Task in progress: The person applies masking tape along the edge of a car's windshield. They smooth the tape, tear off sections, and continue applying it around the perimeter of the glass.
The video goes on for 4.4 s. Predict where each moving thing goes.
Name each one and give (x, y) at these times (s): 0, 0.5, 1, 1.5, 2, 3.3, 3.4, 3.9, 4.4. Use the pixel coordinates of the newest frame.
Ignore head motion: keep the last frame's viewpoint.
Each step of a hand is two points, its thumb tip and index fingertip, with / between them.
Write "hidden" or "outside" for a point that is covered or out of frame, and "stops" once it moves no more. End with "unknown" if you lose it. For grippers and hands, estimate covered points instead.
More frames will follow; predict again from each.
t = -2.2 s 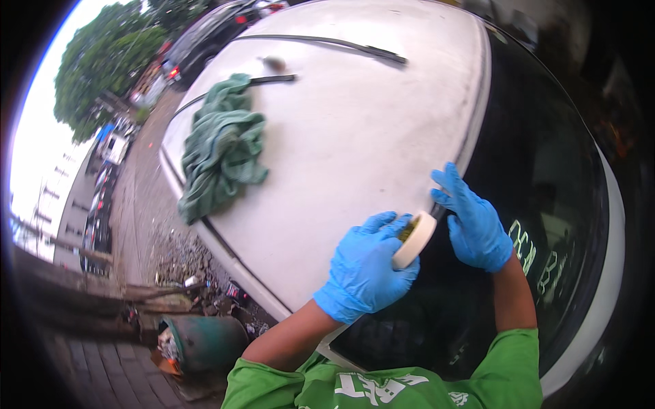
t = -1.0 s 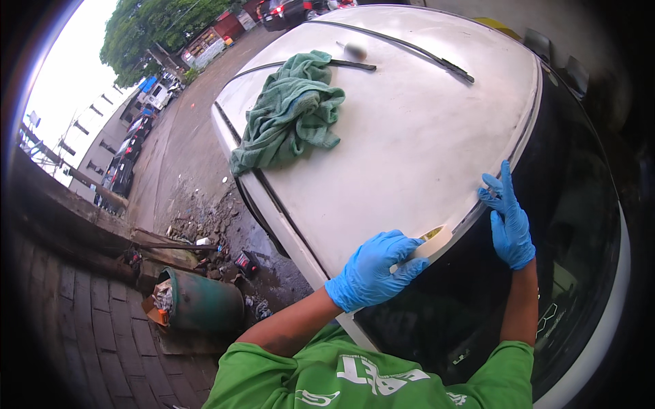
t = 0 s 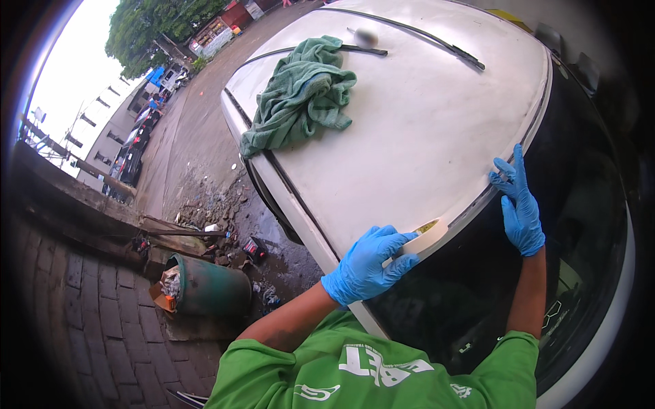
roll of masking tape: (420, 240) (414, 240) (408, 243) (406, 241) (406, 242) (411, 243) stops
left hand: (416, 261)/(417, 237) (414, 261)/(409, 246) (403, 269)/(404, 253) (401, 266)/(400, 254) (402, 268)/(398, 260) (409, 259)/(390, 262) (410, 260)/(391, 262) (411, 264)/(399, 260) (412, 262)/(398, 259)
right hand: (511, 198)/(512, 151) (503, 197)/(511, 151) (505, 203)/(512, 152) (499, 219)/(498, 162) (488, 232)/(490, 182) (494, 222)/(491, 163) (491, 226)/(489, 167) (494, 217)/(492, 167) (481, 195)/(502, 147)

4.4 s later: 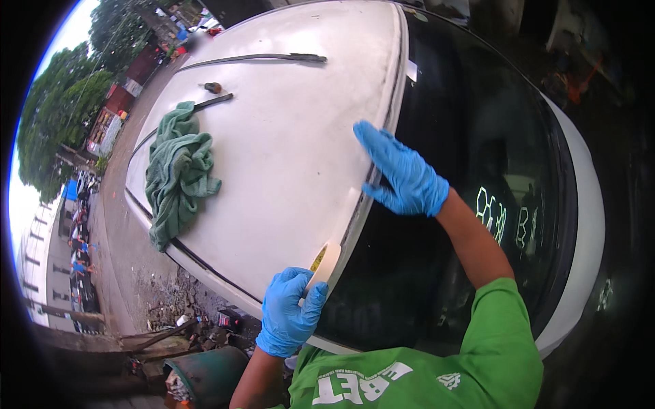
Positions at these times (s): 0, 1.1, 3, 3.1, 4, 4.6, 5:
roll of masking tape: (321, 270) (322, 273) (327, 274) (327, 274) (324, 273) (315, 285) (313, 286)
left hand: (328, 285)/(317, 286) (333, 295)/(320, 297) (341, 293)/(327, 298) (341, 292)/(328, 297) (334, 293)/(317, 282) (327, 299)/(307, 290) (324, 302)/(305, 292)
right hand: (367, 185)/(362, 130) (380, 213)/(367, 164) (379, 211)/(362, 159) (377, 209)/(360, 158) (373, 251)/(347, 199) (368, 251)/(344, 204) unknown

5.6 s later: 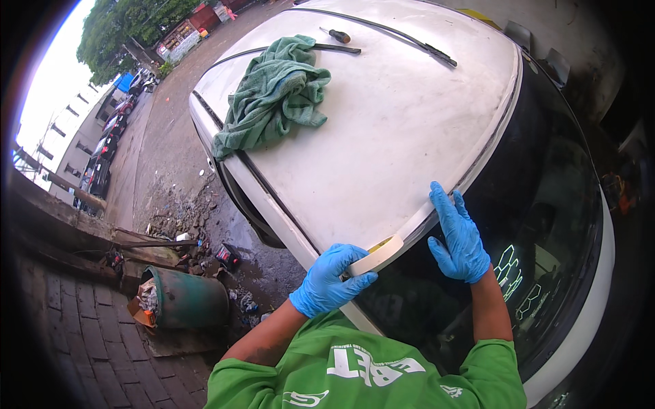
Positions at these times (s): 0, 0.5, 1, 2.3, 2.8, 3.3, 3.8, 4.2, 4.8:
roll of masking tape: (375, 257) (370, 258) (371, 257) (371, 257) (365, 259) (362, 260) (361, 263) (371, 268) (367, 255)
left hand: (375, 277)/(364, 265) (370, 278)/(356, 266) (373, 274)/(358, 264) (370, 274)/(355, 266) (364, 277)/(353, 268) (363, 275)/(347, 267) (367, 279)/(349, 277) (386, 252)/(374, 232) (400, 238)/(383, 246)
right hand: (436, 242)/(439, 190) (444, 233)/(450, 184) (458, 203)/(463, 162) (441, 226)/(432, 184) (442, 222)/(446, 177) (431, 247)/(432, 196) (434, 247)/(438, 195) (442, 242)/(445, 191) (444, 240)/(446, 190)

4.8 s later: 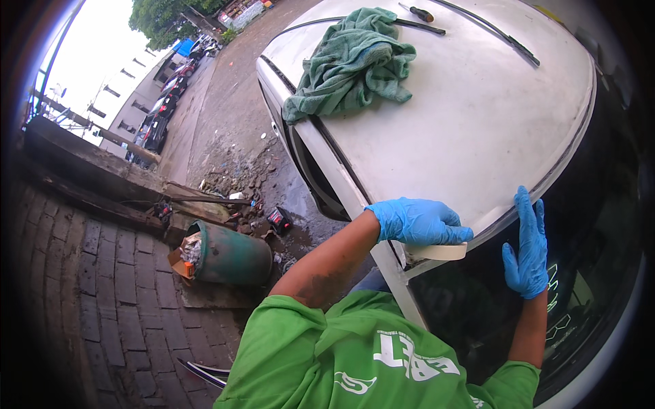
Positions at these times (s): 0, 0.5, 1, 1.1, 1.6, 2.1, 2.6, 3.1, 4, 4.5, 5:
roll of masking tape: (435, 246) (429, 249) (427, 245) (427, 246) (425, 246) (422, 246) (423, 252) (394, 263) (372, 280) (366, 273) (360, 272)
left hand: (473, 235)/(451, 239) (465, 237)/(443, 241) (462, 234)/(439, 238) (462, 233)/(439, 239) (458, 230)/(437, 236) (456, 229)/(434, 238) (413, 272)/(416, 257) (398, 277)/(391, 270) (376, 289)/(395, 261) stops
right hand: (510, 246)/(523, 195) (508, 253)/(521, 203) (489, 265)/(494, 214) (499, 256)/(507, 205) (500, 248)/(511, 197) (500, 235)/(509, 187) (480, 260)/(488, 208) (485, 260)/(491, 208) (478, 270)/(482, 216) (488, 263)/(497, 206) (469, 271)/(469, 219)

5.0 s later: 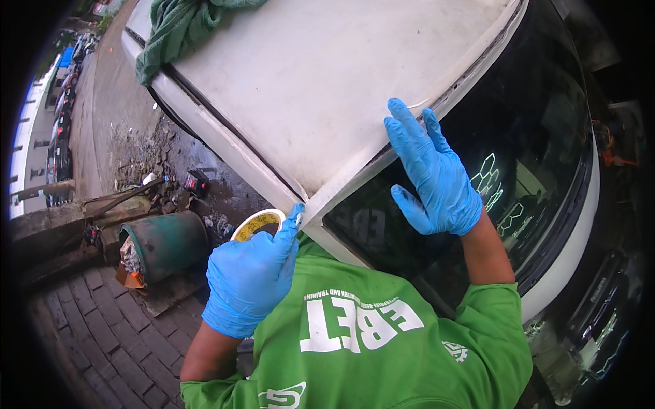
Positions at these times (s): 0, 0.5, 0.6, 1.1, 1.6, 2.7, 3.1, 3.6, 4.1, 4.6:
left hand: (288, 243)/(300, 206) (286, 239)/(298, 204) (285, 239)/(297, 205) (285, 239)/(298, 205) (283, 236)/(300, 196) (298, 227)/(297, 205) (290, 230)/(284, 196) (291, 222)/(286, 214) (294, 207)/(289, 208) (284, 202)/(280, 202)
right hand: (397, 188)/(378, 123) (373, 213)/(339, 167) (395, 186)/(378, 121) (373, 211)/(346, 157) (352, 254)/(305, 224) (327, 198)/(311, 183) (316, 202)/(297, 187) (315, 205)/(315, 195) (316, 203)/(315, 196) (321, 203)/(315, 202)

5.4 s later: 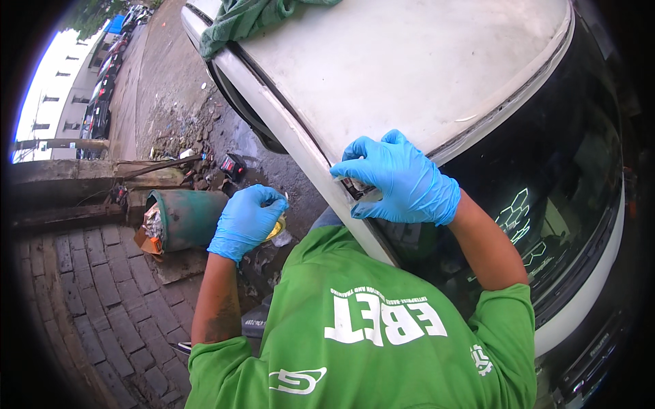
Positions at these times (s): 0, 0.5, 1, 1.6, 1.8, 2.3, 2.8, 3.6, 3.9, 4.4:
roll of masking tape: (272, 226) (290, 197) (309, 118) (338, 29) (339, 31) (334, 28) stops
left hand: (285, 203)/(279, 202) (307, 206)/(291, 160) (321, 19)/outside (352, 27)/(366, 19) (352, 26)/(354, 19) (345, 22)/outside (337, 190)/(325, 145) (341, 197)/(331, 167) stops
right hand: (360, 209)/(340, 172) (361, 228)/(346, 187) (355, 225)/(346, 183) (356, 222)/(348, 186) (353, 225)/(348, 186) (350, 227)/(349, 183) (355, 222)/(345, 180) (354, 218)/(352, 179) (353, 220)/(352, 176) (353, 219)/(352, 171)

